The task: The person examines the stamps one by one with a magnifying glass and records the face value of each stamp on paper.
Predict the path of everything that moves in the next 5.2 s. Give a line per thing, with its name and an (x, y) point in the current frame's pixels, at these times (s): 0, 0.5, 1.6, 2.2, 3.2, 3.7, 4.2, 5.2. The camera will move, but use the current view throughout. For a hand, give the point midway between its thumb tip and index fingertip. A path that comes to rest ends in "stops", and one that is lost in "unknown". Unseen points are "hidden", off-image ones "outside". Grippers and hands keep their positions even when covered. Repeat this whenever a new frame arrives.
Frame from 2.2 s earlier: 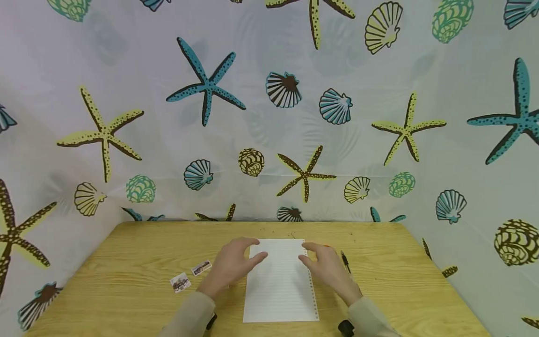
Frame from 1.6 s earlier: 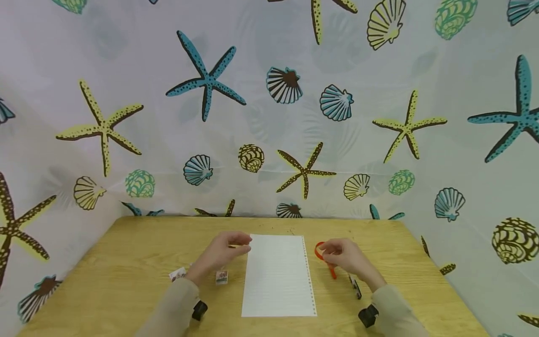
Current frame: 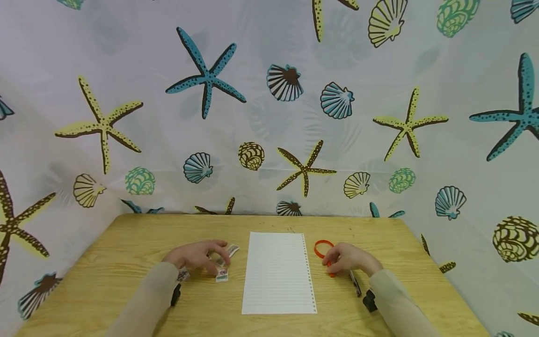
red magnifying glass: (325, 255) (326, 256) (323, 254) (325, 251) (307, 245) (294, 252) (279, 256) (258, 267)
right hand: (306, 257) (306, 259) (306, 255) (306, 254) (293, 249) (283, 254) (273, 258) (255, 266)

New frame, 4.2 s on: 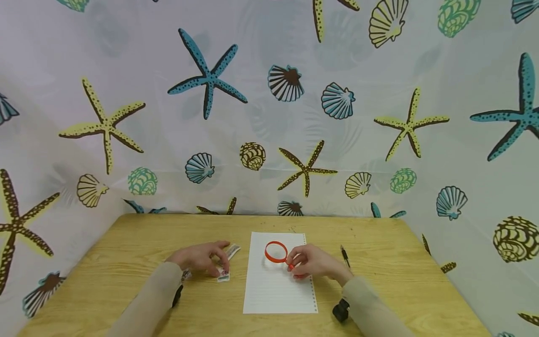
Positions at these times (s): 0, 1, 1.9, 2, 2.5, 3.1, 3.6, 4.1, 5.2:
red magnifying glass: (280, 256) (259, 266) (240, 277) (240, 278) (235, 280) (235, 281) (235, 280) (234, 280) (248, 273)
right hand: (274, 258) (256, 265) (241, 274) (240, 274) (238, 276) (238, 278) (238, 278) (238, 277) (249, 273)

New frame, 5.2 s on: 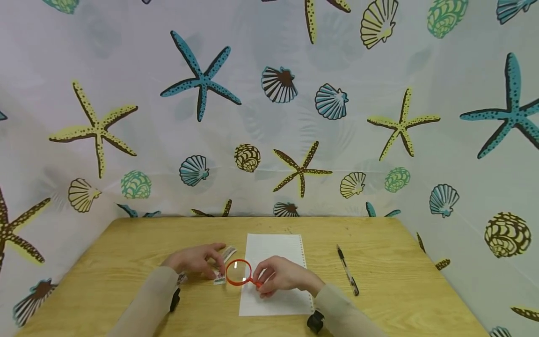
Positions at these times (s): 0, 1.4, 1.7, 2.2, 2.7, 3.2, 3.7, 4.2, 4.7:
red magnifying glass: (244, 275) (288, 257) (294, 255) (305, 254) (316, 256) (321, 255) stops
left hand: (211, 264) (223, 235) (228, 236) (238, 243) (242, 255) (243, 259) stops
right hand: (245, 275) (273, 263) (278, 261) (287, 257) (294, 258) (300, 257) stops

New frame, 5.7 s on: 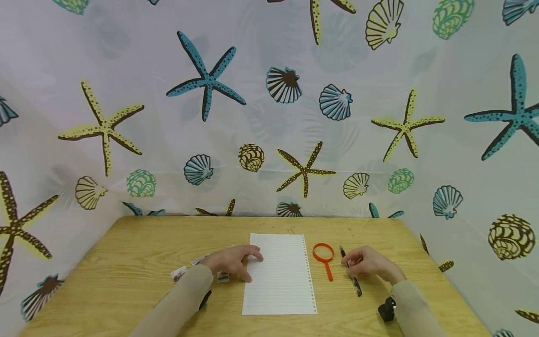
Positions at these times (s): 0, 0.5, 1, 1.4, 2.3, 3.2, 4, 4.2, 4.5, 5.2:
black pen: (349, 271) (350, 270) (350, 270) (350, 268) (341, 260) (324, 260) (308, 255) (304, 255) (306, 249) (298, 249)
right hand: (323, 257) (324, 259) (323, 258) (323, 256) (316, 248) (298, 247) (287, 243) (284, 245) (279, 245) (268, 241)

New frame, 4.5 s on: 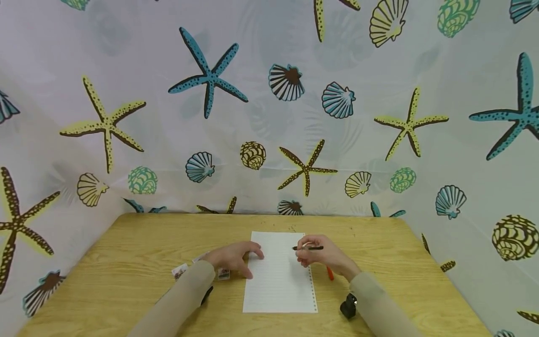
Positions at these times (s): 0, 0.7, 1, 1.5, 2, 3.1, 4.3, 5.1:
black pen: (308, 248) (300, 248) (297, 246) (292, 244) (284, 245) (280, 246) stops
right hand: (281, 243) (270, 240) (267, 240) (259, 244) (253, 248) stops

